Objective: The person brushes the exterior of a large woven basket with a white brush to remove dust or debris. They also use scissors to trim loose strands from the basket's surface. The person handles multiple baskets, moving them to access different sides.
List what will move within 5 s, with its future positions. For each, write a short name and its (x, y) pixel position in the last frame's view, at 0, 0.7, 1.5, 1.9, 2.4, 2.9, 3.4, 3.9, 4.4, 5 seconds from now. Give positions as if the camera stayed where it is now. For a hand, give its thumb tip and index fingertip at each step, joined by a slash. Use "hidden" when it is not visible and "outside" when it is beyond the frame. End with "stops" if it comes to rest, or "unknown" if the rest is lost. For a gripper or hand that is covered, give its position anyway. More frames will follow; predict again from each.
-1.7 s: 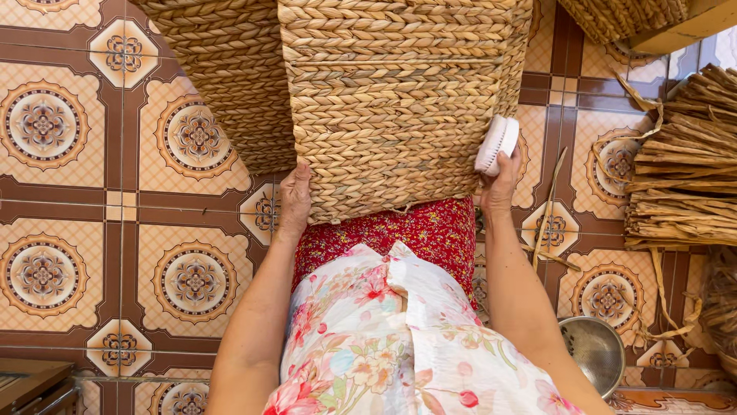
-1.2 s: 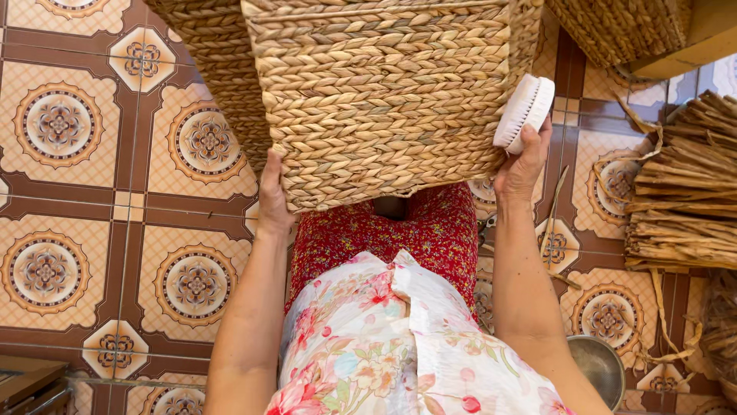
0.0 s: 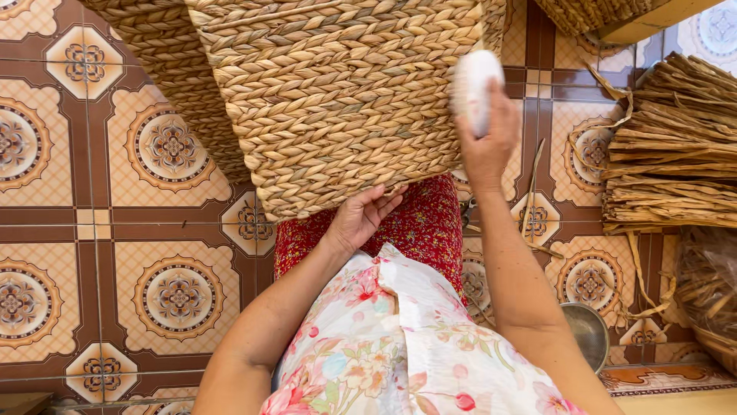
white scrub brush: (476, 92) (388, 136) (340, 134) (262, 177) (254, 115) (287, 54) (427, 26) (403, 26) (312, 89) (288, 123)
flat woven basket panel: (346, 86) (351, 84) (347, 64) (347, 57) (360, 48) (366, 46) (356, 58) (358, 49) stops
left hand: (380, 188)/(389, 177) (385, 190)/(396, 174) (371, 187)/(380, 168) (353, 187)/(371, 169) (389, 187)/(401, 183) (395, 193)/(406, 186) (392, 192)/(401, 179) stops
right hand: (448, 117)/(479, 79) (384, 167)/(402, 125) (345, 165)/(346, 119) (294, 200)/(281, 154) (280, 142)/(270, 90) (290, 91)/(294, 32) (394, 47)/(433, 0) (379, 56)/(406, 4) (316, 124)/(315, 70) (306, 158)/(296, 106)

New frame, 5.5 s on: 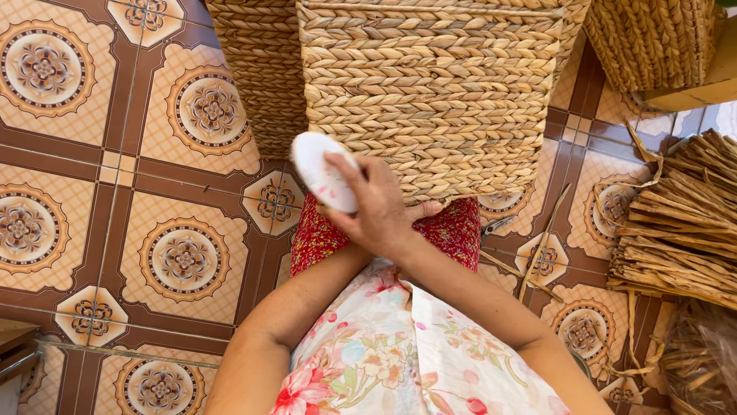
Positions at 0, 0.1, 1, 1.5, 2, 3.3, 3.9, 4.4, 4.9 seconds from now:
white scrub brush: (326, 172) (373, 161) (479, 167) (473, 134) (541, 53) outside (313, 73) (438, 99) (428, 133)
flat woven basket panel: (428, 78) (432, 83) (424, 92) (424, 86) (432, 64) (450, 57) (427, 69) (423, 82) (424, 87)
left hand: (407, 203)/(428, 185) (420, 209)/(428, 184) (420, 203)/(434, 195) (421, 203)/(431, 192) (420, 203)/(429, 198) (421, 206)/(431, 203) (410, 201)/(416, 200) (411, 202)/(423, 195) (411, 205)/(424, 189)
right hand: (341, 205)/(346, 155) (382, 192)/(389, 144) (456, 194)/(490, 158) (443, 166)/(478, 128) (481, 86)/(534, 51) (357, 54)/outside (333, 116)/(351, 61) (418, 133)/(447, 92) (409, 165)/(432, 119)

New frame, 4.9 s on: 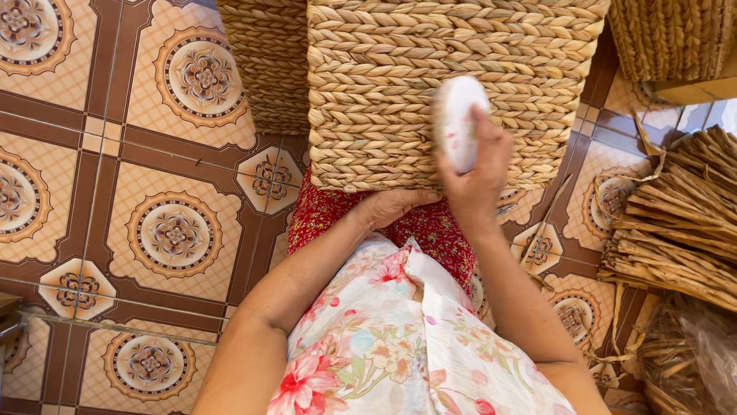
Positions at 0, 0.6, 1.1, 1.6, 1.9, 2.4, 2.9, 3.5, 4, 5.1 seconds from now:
white scrub brush: (461, 123) (570, 161) (597, 182) (541, 234) (554, 256) (542, 315) (506, 338) (487, 357) stops
flat woven basket panel: (449, 69) (433, 57) (417, 35) outside outside (409, 59) (419, 95) (414, 16) (607, 131) (683, 102)
left hand: (427, 194)/(441, 177) (416, 185)/(425, 174) (413, 188)/(421, 173) (429, 208)/(429, 185) (409, 198)/(409, 183) (377, 197)/(374, 178) (392, 208)/(391, 178) (415, 235)/(417, 212) (440, 174)/(469, 131) outside
right hand: (431, 154)/(461, 107) (509, 171)/(558, 145) (544, 189)/(582, 177) (523, 223)/(532, 230) (528, 245)/(540, 255) (532, 307)/(528, 307) (483, 317)/(497, 329) (448, 212)/(574, 115) (628, 197)/(680, 160) (653, 220)/(678, 202)

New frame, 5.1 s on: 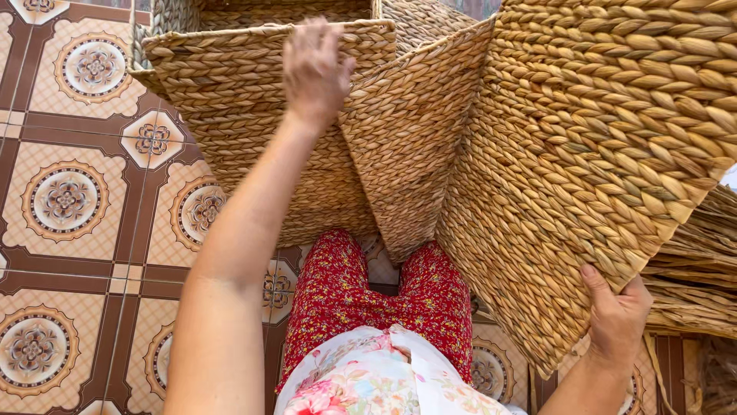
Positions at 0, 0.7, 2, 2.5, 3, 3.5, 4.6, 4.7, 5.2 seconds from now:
flat woven basket panel: (582, 161) (680, 238) (623, 131) (704, 157) (602, 141) (553, 185) stops
flat woven basket panel: (412, 138) (467, 146) (473, 123) (475, 125) (454, 126) (364, 176) stops
loose dried straw strands: (574, 335) (574, 335) (574, 335) (574, 335) (574, 335) (574, 335) (513, 342) (514, 351) outside
left hand: (352, 62)/(335, 30) (396, 119)/(400, 114) (399, 83)/(403, 77) (395, 87)/(397, 82) (397, 104)/(387, 114) (374, 138)/(359, 115) (402, 274)/(407, 265) (419, 282)/(425, 272) (413, 298)/(418, 289)
right hand: (587, 265)/(602, 245) (651, 311)/(675, 296) (502, 220)/(531, 206) (563, 228)/(595, 221) (482, 191)/(519, 166) (475, 287)/(486, 276) (497, 341)/(503, 333) (495, 338)/(496, 337) outside

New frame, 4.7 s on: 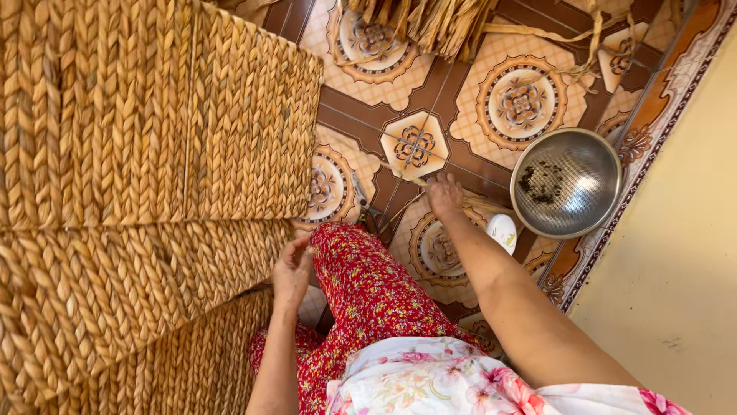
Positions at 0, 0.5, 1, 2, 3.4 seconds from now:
metal scissors: (365, 209) (365, 209) (365, 209) (363, 188) (173, 241)
loose dried straw strands: (432, 187) (564, 114) (495, 134) stops
left hand: (312, 249)/(308, 236) (327, 258)/(326, 245) (348, 252)/(345, 242) (344, 215)/(335, 196) (176, 240)/(159, 225)
right hand: (429, 182)/(431, 179) (560, 113)/(553, 110) (389, 176)/(394, 165) (362, 192)/(373, 199) (387, 207)/(398, 194)

